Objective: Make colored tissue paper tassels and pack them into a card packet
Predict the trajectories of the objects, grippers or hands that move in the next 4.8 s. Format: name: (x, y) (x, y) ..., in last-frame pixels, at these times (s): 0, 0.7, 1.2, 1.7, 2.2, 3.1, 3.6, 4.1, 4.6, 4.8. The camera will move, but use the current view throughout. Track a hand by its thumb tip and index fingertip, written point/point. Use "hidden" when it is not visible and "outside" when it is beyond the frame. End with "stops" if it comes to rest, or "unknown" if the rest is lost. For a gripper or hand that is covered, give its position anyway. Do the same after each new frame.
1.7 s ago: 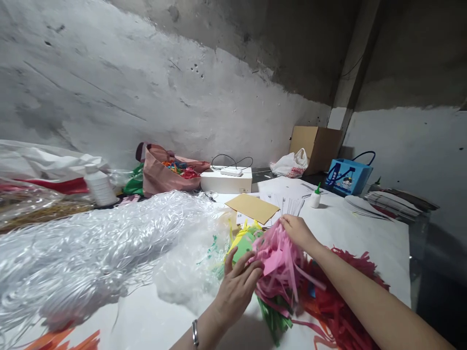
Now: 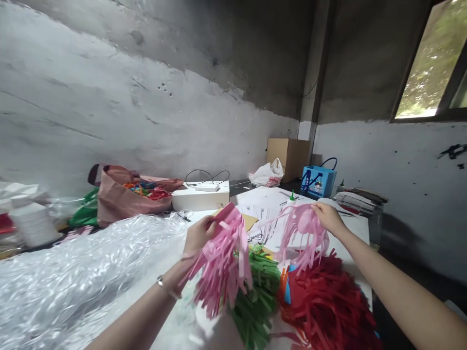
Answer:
stack of pink fringed tissue paper: (223, 251) (238, 261) stops
pink fringed tissue sheet: (303, 226) outside outside outside outside outside outside outside outside outside
left hand: (219, 219)/(218, 221) outside unknown
right hand: (306, 206)/(308, 206) (284, 330)/(267, 348) outside unknown

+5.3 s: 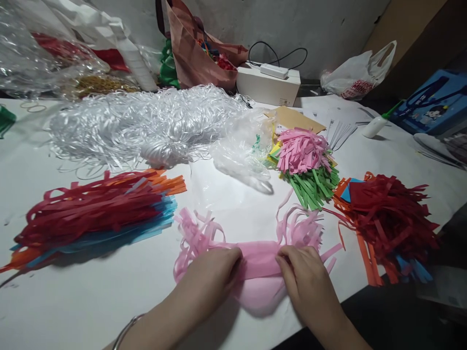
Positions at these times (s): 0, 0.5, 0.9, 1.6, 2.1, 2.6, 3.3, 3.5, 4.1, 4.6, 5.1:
pink fringed tissue sheet: (259, 260) (259, 258) (260, 252) (249, 258) (255, 255) (255, 253) (246, 254) (253, 252) (254, 256) (253, 253) (249, 255)
left hand: (231, 265)/(234, 279) (236, 252)/(236, 265) (247, 286)/(257, 283) (199, 309)/(211, 292) (237, 269)/(243, 270) (234, 263)/(241, 270) (226, 250)/(229, 259) (236, 256)/(244, 259) (232, 268)/(241, 270) (228, 257)/(236, 262) (237, 264)/(243, 267)
right hand: (282, 255)/(278, 261) (270, 283)/(259, 281) (272, 276)/(261, 275) (272, 274)/(264, 273) (265, 272)/(261, 263) (280, 257)/(272, 259) (272, 258)/(260, 258) (266, 260)/(261, 269) (286, 260)/(273, 264) (274, 243)/(273, 249) (259, 260)/(259, 272)

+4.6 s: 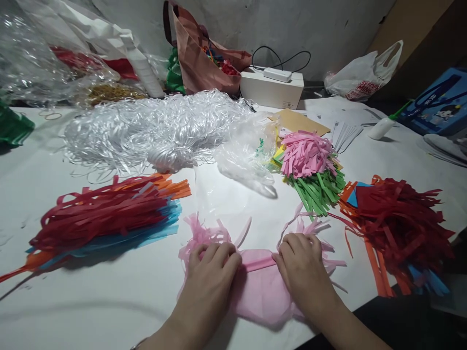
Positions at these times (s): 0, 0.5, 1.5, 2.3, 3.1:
pink fringed tissue sheet: (257, 260) (253, 261) (256, 261) (254, 248) hidden
pink fringed tissue sheet: (263, 297) (263, 297) (263, 297) (273, 296) (274, 272)
left hand: (232, 264)/(241, 269) (241, 271)/(247, 273) (235, 263)/(237, 269) (257, 298)/(258, 302) (239, 273)/(246, 253)
right hand: (279, 249)/(278, 255) (263, 268)/(263, 280) (273, 252)/(271, 261) (270, 238)/(265, 248) unknown

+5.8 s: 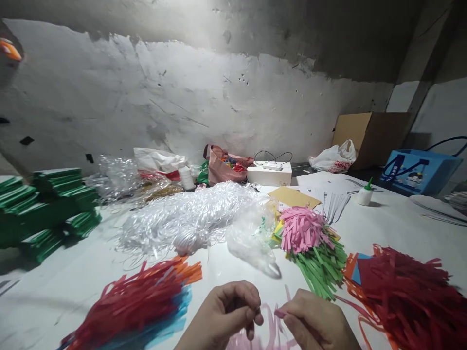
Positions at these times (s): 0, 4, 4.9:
pink fringed tissue sheet: (279, 314) hidden outside
left hand: (263, 313)/(255, 312) (252, 221)/(253, 223) outside

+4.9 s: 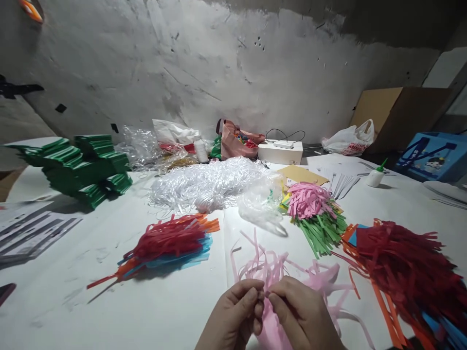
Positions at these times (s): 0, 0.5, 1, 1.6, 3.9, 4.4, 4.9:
pink fringed tissue sheet: (266, 295) (266, 314) (269, 323) (268, 323) (273, 322) (272, 326) (271, 327)
left hand: (259, 290)/(262, 288) (261, 321)/(261, 319) (267, 328)/(268, 329) (265, 325)/(266, 326) unknown
right hand: (273, 297)/(267, 308) (274, 318)/(272, 342) (277, 328)/(271, 344) (276, 325)/(269, 337) (276, 325)/(274, 329) (274, 328)/(274, 336) (274, 329)/(271, 328)

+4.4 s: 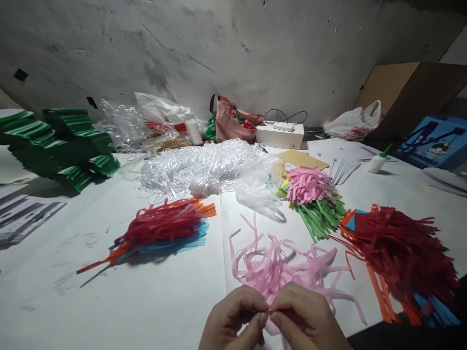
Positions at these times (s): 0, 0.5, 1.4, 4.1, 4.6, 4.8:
pink fringed tissue sheet: (269, 310) (269, 310) (268, 313) (168, 207) stops
pink fringed tissue sheet: (304, 274) (304, 274) (304, 274) (278, 286) (282, 277) (284, 278)
right hand: (273, 314)/(272, 321) (272, 314)/(269, 313) (278, 312)/(279, 326) (294, 319)/(281, 305) (298, 316)/(290, 302) (314, 310)/(295, 302)

